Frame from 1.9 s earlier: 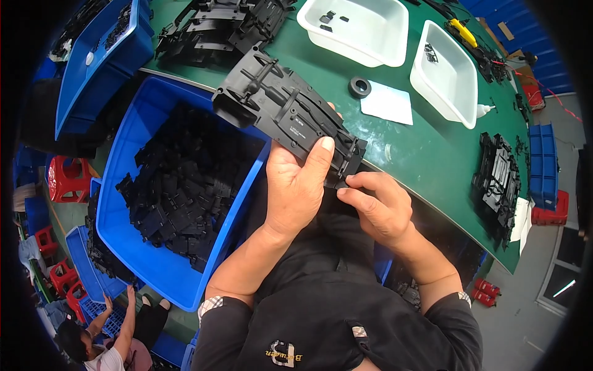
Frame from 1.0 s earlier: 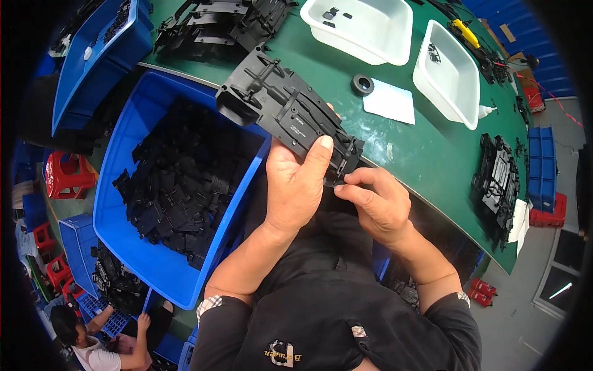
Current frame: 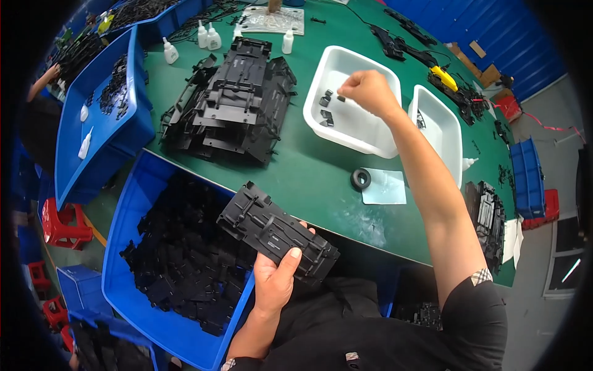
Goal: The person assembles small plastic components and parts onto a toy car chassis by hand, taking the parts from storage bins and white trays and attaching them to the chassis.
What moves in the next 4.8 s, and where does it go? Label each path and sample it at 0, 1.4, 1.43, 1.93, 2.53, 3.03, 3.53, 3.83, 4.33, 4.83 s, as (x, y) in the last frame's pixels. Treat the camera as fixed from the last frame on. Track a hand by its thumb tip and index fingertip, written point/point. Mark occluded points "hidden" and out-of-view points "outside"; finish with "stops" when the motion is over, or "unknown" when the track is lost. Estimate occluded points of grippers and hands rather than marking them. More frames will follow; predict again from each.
black toy car chassis: (276, 234) (322, 244) (316, 247) (294, 266) (322, 255) (324, 244) (317, 241) (320, 239) (324, 242) (337, 249)
small black plastic part: hidden hidden hidden hidden (405, 202) (384, 184) (376, 182) (382, 207) (390, 260) (396, 242)
left hand: (298, 251)/(293, 226) (338, 261)/(336, 237) (336, 263)/(333, 240) (320, 279)/(317, 253) (337, 273)/(330, 246) (341, 264)/(337, 240) (335, 259)/(334, 236) (338, 258)/(337, 235) (344, 258)/(340, 233) (354, 268)/(357, 246)
right hand: (346, 89)/(350, 90) (451, 125)/(449, 119) (449, 125)/(449, 119) (420, 184)/(414, 171) (411, 205)/(406, 195) (392, 187)/(386, 181) (384, 183)/(380, 181) (389, 186)/(387, 184) (394, 263)/(399, 262) (399, 246)/(406, 246)

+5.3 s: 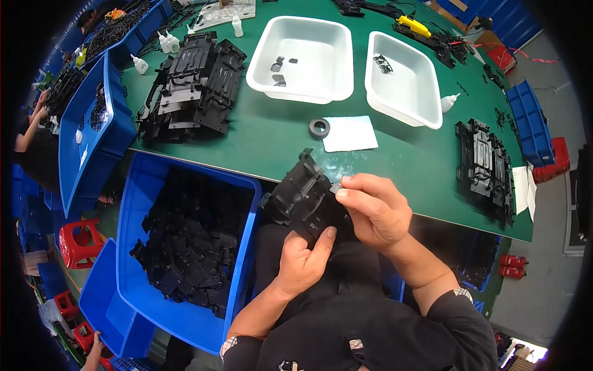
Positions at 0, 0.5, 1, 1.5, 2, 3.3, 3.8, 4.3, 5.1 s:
black toy car chassis: (306, 200) (311, 204) (314, 205) (310, 206) (298, 205) (281, 210) (295, 212) (283, 206) (283, 202)
small black plastic part: hidden hidden hidden hidden hidden hidden (389, 112) (351, 124) (345, 129)
left hand: (332, 230)/(334, 213) (337, 231)/(338, 215) (336, 232)/(337, 217) (334, 232)/(334, 217) (319, 227)/(320, 203) (306, 231)/(304, 206) (314, 235)/(309, 209) (303, 226)/(301, 203) (306, 224)/(303, 200)
right hand: (345, 196)/(342, 191) (347, 200)/(346, 194) (349, 199)/(346, 194) (346, 196)/(339, 191) (387, 129)/(386, 118) (401, 82)/(396, 72) (395, 111)/(389, 107) (357, 124)/(356, 123) (352, 129)/(351, 127)

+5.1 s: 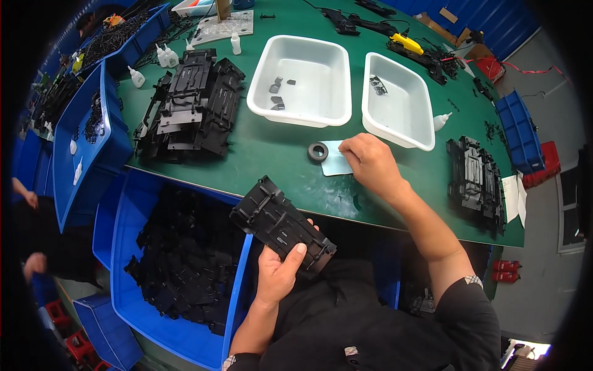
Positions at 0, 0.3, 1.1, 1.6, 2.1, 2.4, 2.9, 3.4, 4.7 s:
black toy car chassis: (283, 225) (298, 222) (309, 218) (309, 213) (311, 212) (311, 213) (311, 215) (300, 215) (493, 174)
small black plastic part: (341, 152) (341, 199) (314, 247) (310, 245) (311, 245) (310, 246) (311, 251) hidden hidden
left hand: (305, 246)/(301, 223) (321, 243)/(321, 222) (332, 252)/(333, 236) (329, 253)/(329, 236) (328, 252)/(328, 241) (328, 251)/(326, 239) (326, 251)/(327, 242) (328, 252)/(324, 232) (208, 245)/(197, 245)
right hand: (348, 152)/(346, 150) (353, 203)/(349, 200) (325, 249)/(325, 251) (322, 245)/(320, 248) (322, 245)/(321, 248) (321, 245)/(320, 247) (325, 246)/(321, 252) (316, 249)/(318, 245) (492, 185)/(506, 182)

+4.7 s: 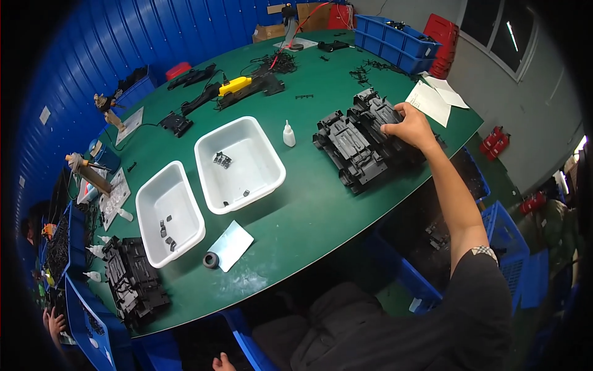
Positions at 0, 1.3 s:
black toy car chassis: (380, 118) (335, 147)
left hand: (223, 353)/(219, 357) (259, 361)/(250, 365)
right hand: (386, 129)/(401, 109) (329, 164)/(344, 151)

